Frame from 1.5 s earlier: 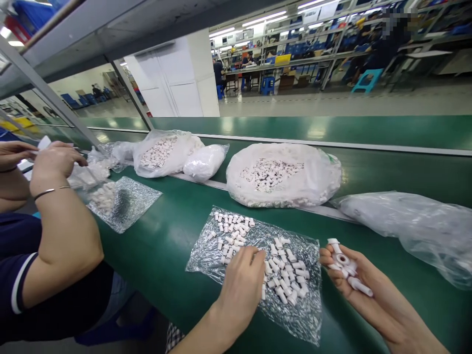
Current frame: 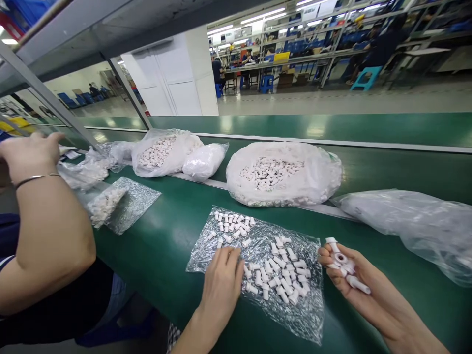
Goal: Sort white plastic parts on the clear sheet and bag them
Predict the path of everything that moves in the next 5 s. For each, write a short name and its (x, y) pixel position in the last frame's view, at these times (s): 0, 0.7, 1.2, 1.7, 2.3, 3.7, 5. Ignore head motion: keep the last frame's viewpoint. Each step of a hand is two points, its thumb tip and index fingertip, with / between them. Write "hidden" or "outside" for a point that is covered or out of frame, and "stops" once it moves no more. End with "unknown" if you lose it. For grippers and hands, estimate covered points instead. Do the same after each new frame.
left hand: (239, 261)/(244, 250) (233, 249)/(235, 236) (234, 249)/(239, 240) (255, 262)/(260, 253) (259, 255)/(261, 243) (268, 231)/(256, 216) (244, 244)/(239, 229)

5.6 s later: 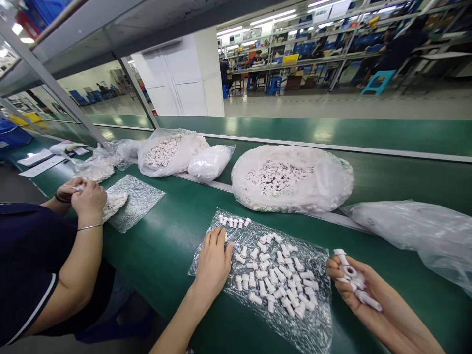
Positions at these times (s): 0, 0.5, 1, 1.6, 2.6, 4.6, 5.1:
handful of white plastic parts: (353, 279) (355, 279) (348, 293) (336, 314) (333, 315) hidden (272, 285)
left hand: (231, 246)/(227, 231) (259, 242)/(248, 224) (243, 235)/(229, 218) (313, 280)/(322, 273) (279, 267)/(283, 258) (277, 280)/(267, 273) (265, 276)/(261, 266)

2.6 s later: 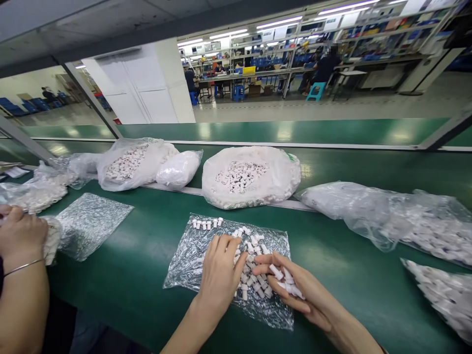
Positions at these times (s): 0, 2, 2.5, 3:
handful of white plastic parts: (286, 281) hidden (240, 271) (252, 265)
left hand: (245, 253)/(248, 245) (242, 265)/(235, 261) (233, 264)/(230, 257) (214, 243)/(214, 240)

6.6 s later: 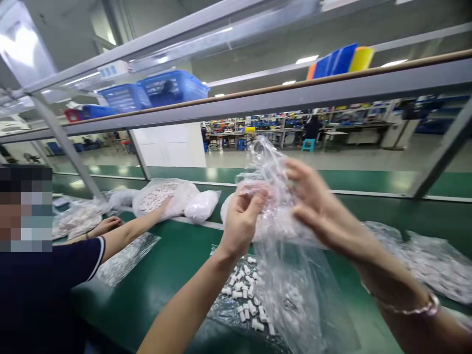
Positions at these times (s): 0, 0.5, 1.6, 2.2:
clear plastic bag: (284, 246) (185, 226) (161, 227) (141, 254)
left hand: (268, 191)/(270, 189) (130, 214)/(133, 221) (86, 230)/(96, 235) (57, 262)/(73, 266)
right hand: (285, 208)/(275, 176) (215, 210)/(221, 221) (200, 228)/(197, 222) (204, 232)/(212, 237)

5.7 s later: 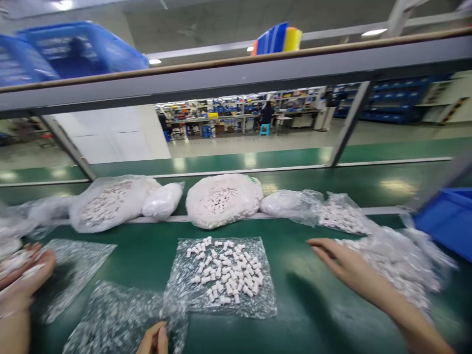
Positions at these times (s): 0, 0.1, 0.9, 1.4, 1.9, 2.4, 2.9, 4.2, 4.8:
clear plastic bag: hidden (116, 337) (114, 334) (111, 335) (111, 336) (112, 336) (114, 335) (113, 333) (106, 343)
small bunch of white plastic parts: hidden hidden hidden hidden hidden (243, 230) (241, 229) (230, 229) (206, 250)
right hand: (314, 254)/(306, 249) (318, 259)/(310, 254) (229, 231)/(228, 233) (240, 244)/(237, 243) (234, 244)/(241, 247) (235, 229)/(232, 234) (233, 218)/(233, 231) (223, 231)/(225, 235) (201, 254)/(197, 253)

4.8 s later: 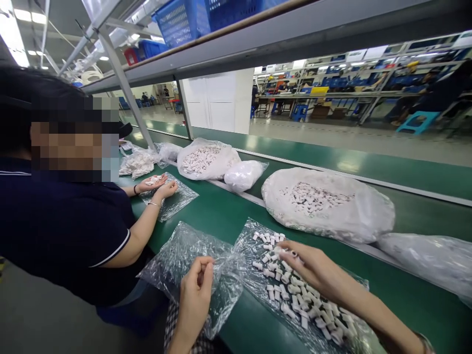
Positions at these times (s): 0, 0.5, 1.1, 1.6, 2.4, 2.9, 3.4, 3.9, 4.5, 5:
clear plastic bag: (190, 267) (190, 277) (206, 266) stops
small bunch of white plastic parts: (288, 253) (172, 263) (180, 251) (181, 250) (181, 250) (180, 250) hidden hidden hidden hidden
few white plastic parts: hidden hidden (290, 231) (286, 229) (293, 234) (273, 243) (180, 249) hidden hidden hidden
left hand: (212, 264)/(215, 266) (221, 276)/(226, 270) (223, 267)/(224, 267) (220, 265)/(221, 265) (223, 265)/(225, 267) (221, 257)/(221, 256) (214, 254)/(214, 251) (214, 251)/(213, 251) (215, 252)/(216, 252) (216, 255)/(217, 255)
right hand: (282, 254)/(273, 248) (198, 293)/(195, 298) (289, 232)/(285, 233) (284, 230)/(282, 234) (288, 220)/(282, 233) (267, 245)/(262, 246) (239, 278)/(232, 276) (265, 229)/(265, 230) (271, 218)/(266, 229) (272, 222)/(271, 238)

